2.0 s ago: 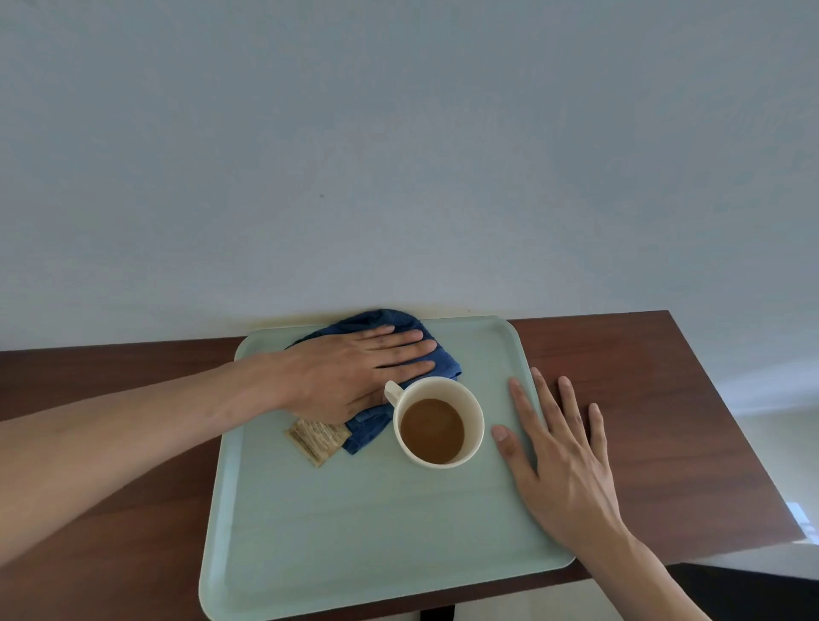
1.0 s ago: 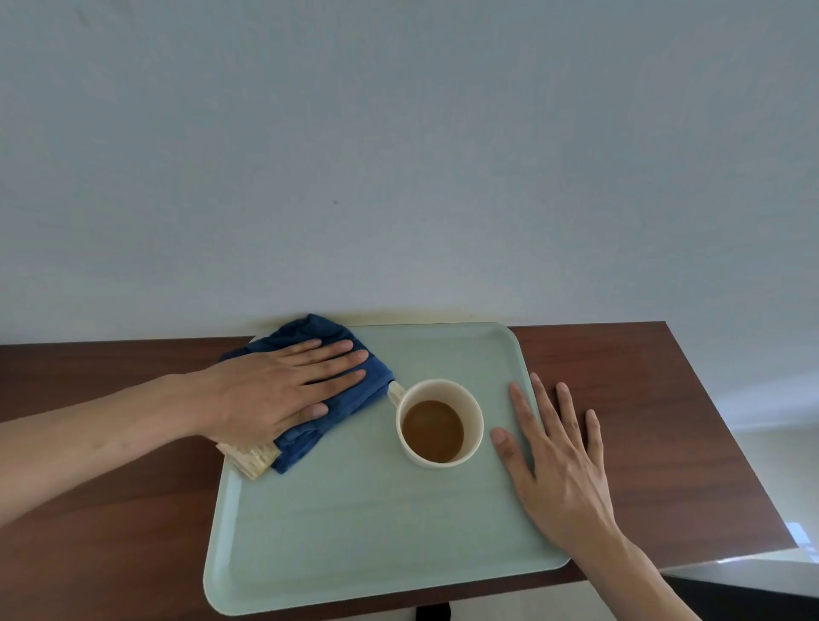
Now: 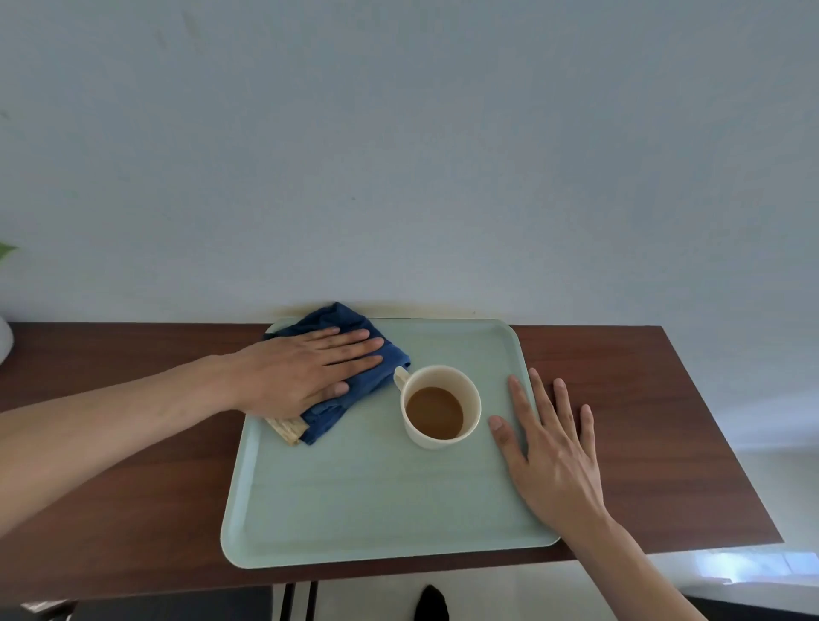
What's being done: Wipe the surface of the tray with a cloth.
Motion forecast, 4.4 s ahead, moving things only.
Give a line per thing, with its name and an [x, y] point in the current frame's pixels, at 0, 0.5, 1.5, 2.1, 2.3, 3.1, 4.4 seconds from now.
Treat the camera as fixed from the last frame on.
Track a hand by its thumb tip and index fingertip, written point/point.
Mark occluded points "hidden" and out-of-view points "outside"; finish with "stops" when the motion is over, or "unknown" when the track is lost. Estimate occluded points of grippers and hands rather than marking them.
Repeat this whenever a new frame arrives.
blue cloth with tag: [333, 369] [296, 420] [386, 523] [438, 530] [417, 532] [455, 525] [508, 433]
left hand: [348, 384]/[377, 345] [320, 432]/[343, 387] [469, 597]/[455, 497] [445, 553]/[433, 476] [369, 499]/[362, 432] [269, 405]/[256, 359] [269, 408]/[254, 358]
right hand: [500, 418]/[517, 374] [500, 418]/[516, 374] [500, 418]/[517, 374] [528, 420]/[525, 394] [498, 478]/[490, 462] [426, 557]/[427, 504] [472, 437]/[466, 394]

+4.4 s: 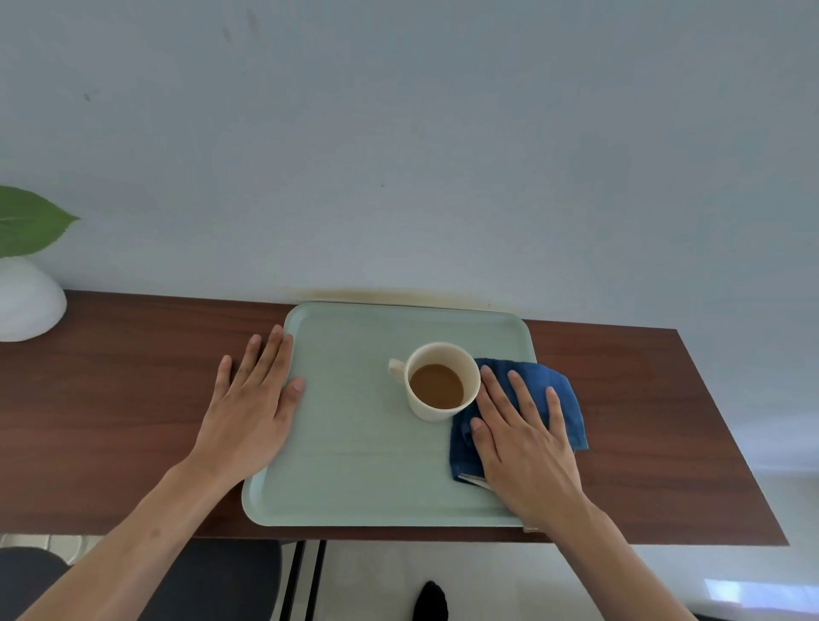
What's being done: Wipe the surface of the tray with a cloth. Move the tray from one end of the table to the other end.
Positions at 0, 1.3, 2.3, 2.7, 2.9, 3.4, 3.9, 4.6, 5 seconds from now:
blue cloth with tag: [517, 419] [528, 462] [558, 388] [632, 390] stops
pale green tray: [404, 415] [404, 415] [404, 415] [404, 415] [404, 415] [406, 423] [445, 488] outside outside
white cup of coffee: [442, 380] [414, 374] [414, 374] [414, 374] [414, 374] [414, 374] [460, 440] outside outside
left hand: [294, 379]/[282, 333] [287, 377]/[282, 334] [288, 378]/[283, 335] [294, 378]/[286, 337] [292, 396]/[270, 363] [306, 442]/[267, 389] [331, 480]/[309, 404] outside/[651, 547] outside
right hand: [482, 420]/[478, 381] [499, 473]/[501, 422] [558, 400]/[552, 361] [636, 402]/[621, 364] [602, 411]/[588, 385] [496, 457]/[542, 392] [533, 573]/[616, 498] outside unknown

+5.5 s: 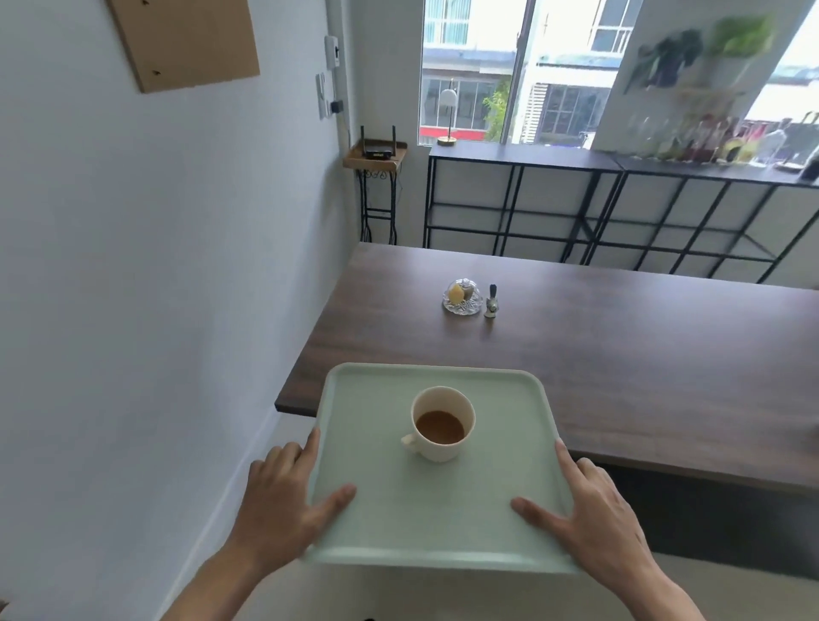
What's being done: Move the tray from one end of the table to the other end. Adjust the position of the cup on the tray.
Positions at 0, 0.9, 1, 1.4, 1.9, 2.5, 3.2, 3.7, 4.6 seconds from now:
pale green tray: [439, 461] [459, 357] [461, 355] stops
white cup of coffee: [442, 424] [465, 335] stops
left hand: [348, 482]/[312, 431] [402, 357]/[381, 334] [403, 357]/[384, 333] [406, 359]/[388, 334] [406, 353]/[389, 329] [454, 348]/[454, 320] [447, 342]/[465, 318] [446, 340]/[470, 317] [400, 348]/[402, 316]
right hand: [515, 498]/[559, 434] [510, 374]/[548, 359] [512, 372]/[549, 358] [517, 375]/[551, 359] [521, 371]/[552, 359] [481, 352]/[491, 322] [480, 346]/[487, 326] [480, 345]/[492, 327] [538, 371]/[554, 356]

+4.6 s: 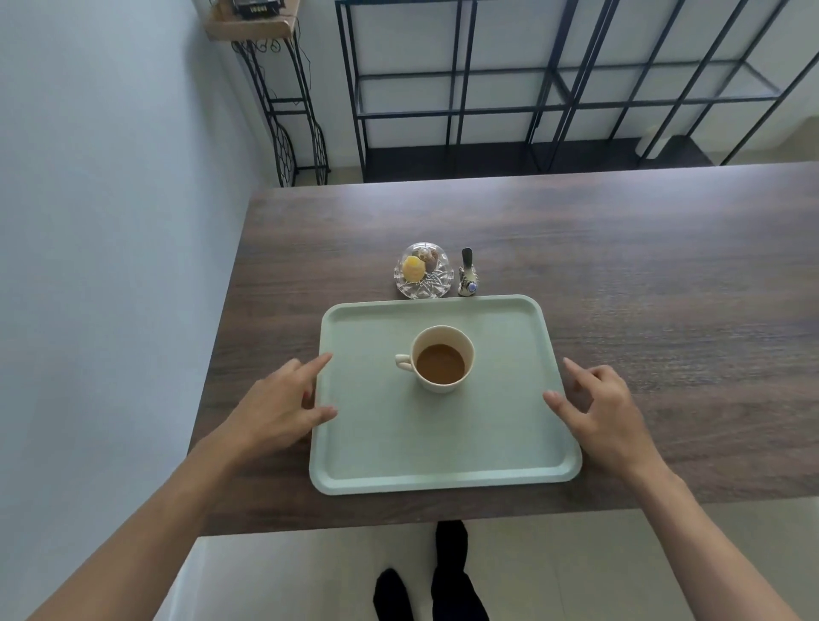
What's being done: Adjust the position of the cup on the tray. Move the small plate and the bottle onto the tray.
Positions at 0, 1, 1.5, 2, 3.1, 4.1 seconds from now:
small glass plate with pastries: [422, 270] [422, 270] [422, 270] [422, 270] [424, 266] [304, 226]
small patterned bottle with dark top: [467, 274] [467, 274] [467, 274] [467, 274] [470, 271] [353, 212]
left hand: [337, 404]/[330, 344] [324, 433]/[312, 372] [323, 428]/[309, 370] [357, 339]/[336, 324] [443, 282]/[395, 250] [321, 239]/[283, 219]
right hand: [547, 394]/[565, 358] [557, 409]/[556, 382] [558, 412]/[558, 382] [542, 332]/[547, 321] [461, 285]/[476, 284] [349, 228]/[362, 239]

